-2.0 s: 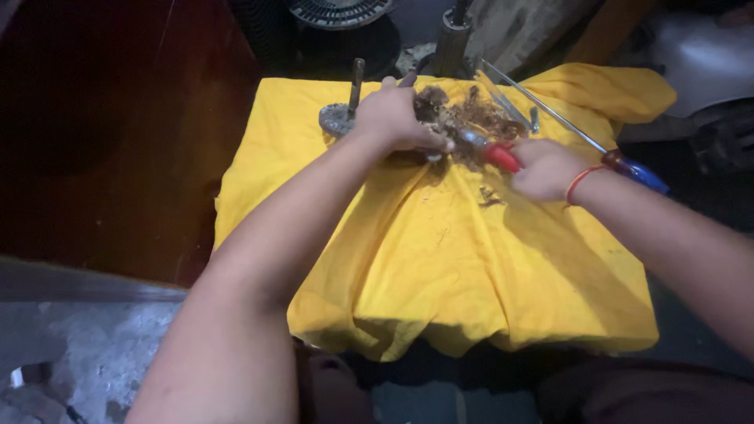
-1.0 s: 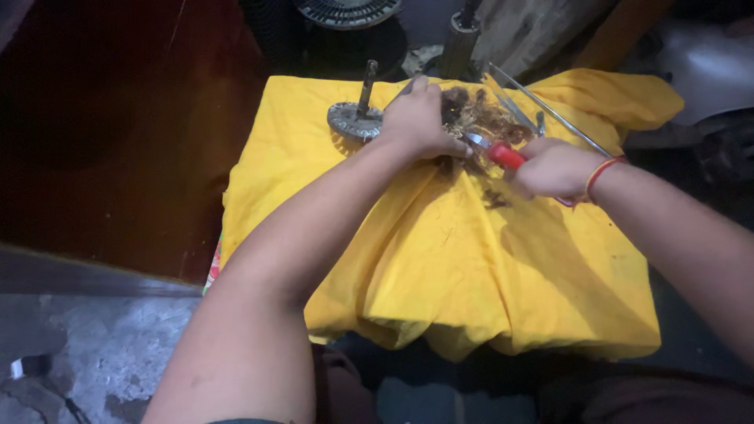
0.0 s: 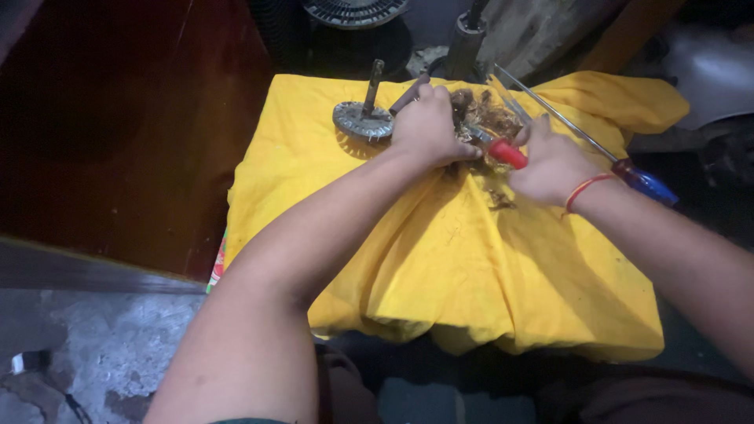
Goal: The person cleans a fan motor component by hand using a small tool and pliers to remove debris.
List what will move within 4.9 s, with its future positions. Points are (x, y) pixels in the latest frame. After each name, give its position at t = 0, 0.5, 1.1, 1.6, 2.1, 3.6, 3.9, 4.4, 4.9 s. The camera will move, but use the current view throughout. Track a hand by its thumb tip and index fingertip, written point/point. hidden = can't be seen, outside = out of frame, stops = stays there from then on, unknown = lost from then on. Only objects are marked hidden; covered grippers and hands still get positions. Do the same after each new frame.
red-handled cutting pliers: (504, 151) (505, 152) (509, 154) (496, 150) (496, 151) (488, 147) (492, 145) (497, 146) (491, 153)
right hand: (515, 174)/(527, 144) (493, 185)/(513, 163) (521, 178)/(524, 143) (501, 176)/(487, 177) (504, 178)/(516, 149) (492, 174)/(507, 182) (502, 175)/(516, 140) (507, 167)/(516, 123) (502, 180)/(496, 175)

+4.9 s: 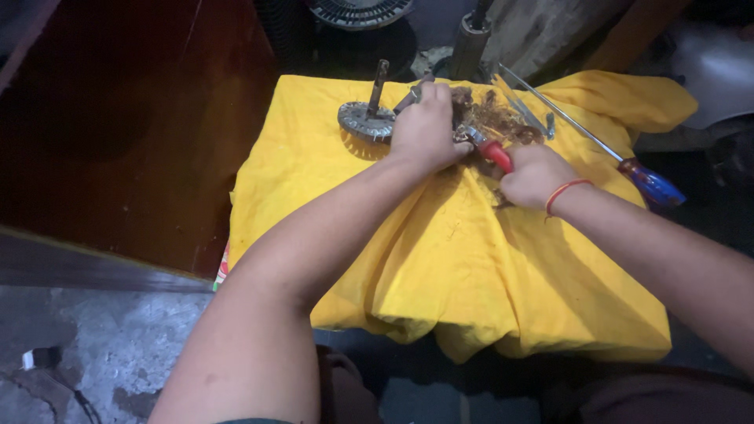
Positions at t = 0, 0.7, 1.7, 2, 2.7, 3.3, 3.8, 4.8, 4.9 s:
right hand: (506, 179)/(499, 174) (499, 174)/(510, 168) (520, 169)/(522, 157) (494, 175)/(499, 175) (507, 176)/(507, 175) (502, 174)/(501, 162) (482, 178)/(503, 161) (515, 171)/(510, 138) (514, 170)/(517, 138)

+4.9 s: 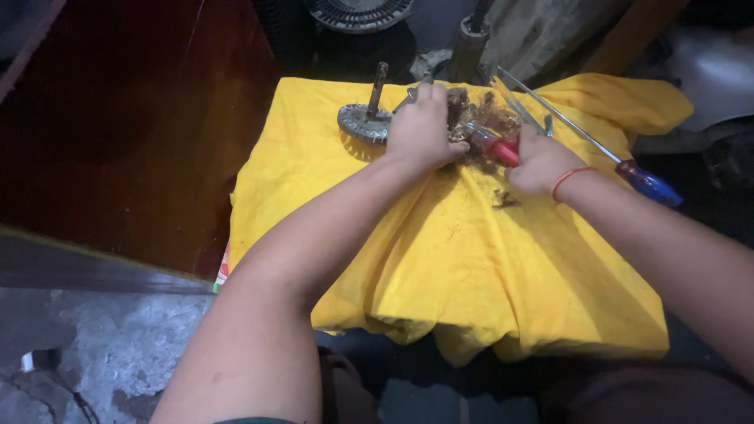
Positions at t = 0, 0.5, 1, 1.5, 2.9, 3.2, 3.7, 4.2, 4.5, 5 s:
right hand: (512, 171)/(515, 139) (501, 176)/(502, 166) (506, 175)/(495, 173) (500, 172)/(504, 171) (525, 164)/(529, 136) (509, 172)/(500, 164) (509, 169)/(497, 157) (485, 174)/(516, 171) (478, 171)/(511, 163) (514, 167)/(524, 130)

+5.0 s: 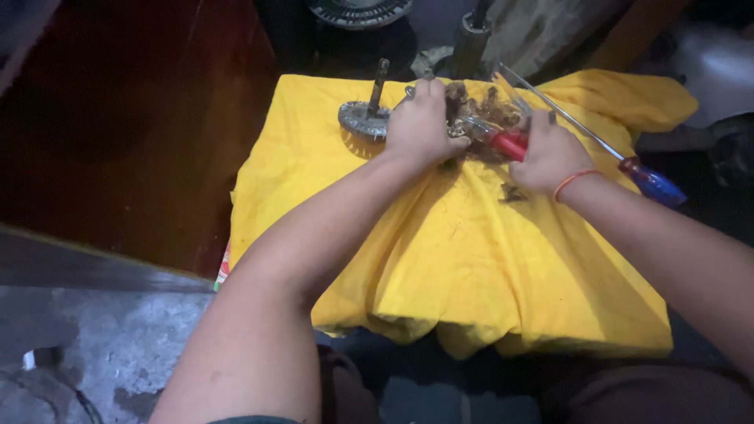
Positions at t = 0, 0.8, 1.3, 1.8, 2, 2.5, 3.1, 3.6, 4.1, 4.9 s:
red-handled cutting pliers: (504, 141) (484, 141) (494, 139) (503, 137) (504, 138) (534, 128) (510, 172) (510, 172) (523, 165) (509, 149)
right hand: (516, 164)/(526, 127) (496, 168)/(499, 162) (477, 168)/(515, 159) (497, 166)/(516, 147) (502, 157)/(508, 140) (543, 144)/(543, 119) (468, 133)/(481, 115) (482, 130)/(485, 121) (524, 192)/(514, 136) (518, 168)/(507, 165)

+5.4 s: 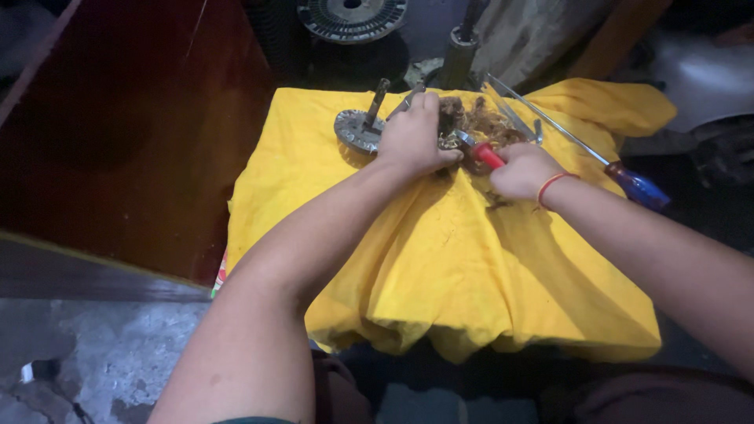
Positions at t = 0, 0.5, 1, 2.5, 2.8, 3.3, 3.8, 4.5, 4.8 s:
red-handled cutting pliers: (487, 154) (486, 151) (481, 148) (485, 148) (475, 149) (481, 147) (476, 143) (482, 150) (485, 151)
right hand: (496, 175)/(490, 169) (498, 180)/(492, 176) (492, 173)/(491, 171) (503, 172)/(489, 161) (487, 172)/(484, 165) (495, 169)/(501, 166) (485, 160)/(489, 150) (470, 175)/(504, 169) (489, 176)/(501, 163)

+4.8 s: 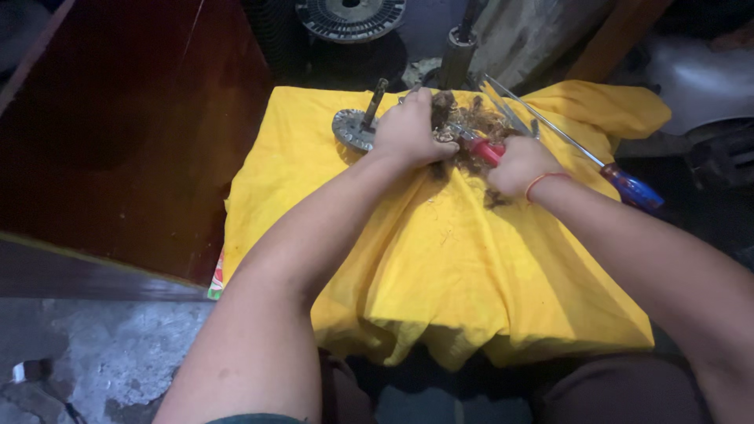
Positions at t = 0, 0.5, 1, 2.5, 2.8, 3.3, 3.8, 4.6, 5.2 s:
red-handled cutting pliers: (485, 150) (492, 145) (473, 142) (553, 111) (628, 56) (490, 180) (470, 207) stops
fan motor stator with tangled copper windings: (439, 120) (441, 120) (454, 124) (434, 117) (435, 117) (439, 117) (445, 125) stops
left hand: (452, 152)/(425, 101) (454, 150)/(424, 101) (463, 156)/(437, 107) (446, 147)/(418, 93) (445, 147)/(418, 96) (447, 148)/(428, 97) (441, 161)/(441, 95) (445, 167)/(448, 97) (443, 162)/(439, 94)
right hand: (489, 174)/(502, 162) (511, 167)/(515, 156) (479, 169)/(491, 169) (524, 136)/(535, 95) (570, 93)/(588, 54) (492, 194)/(485, 167) (452, 142)/(460, 116) (468, 131)/(455, 113) (462, 138)/(463, 111)

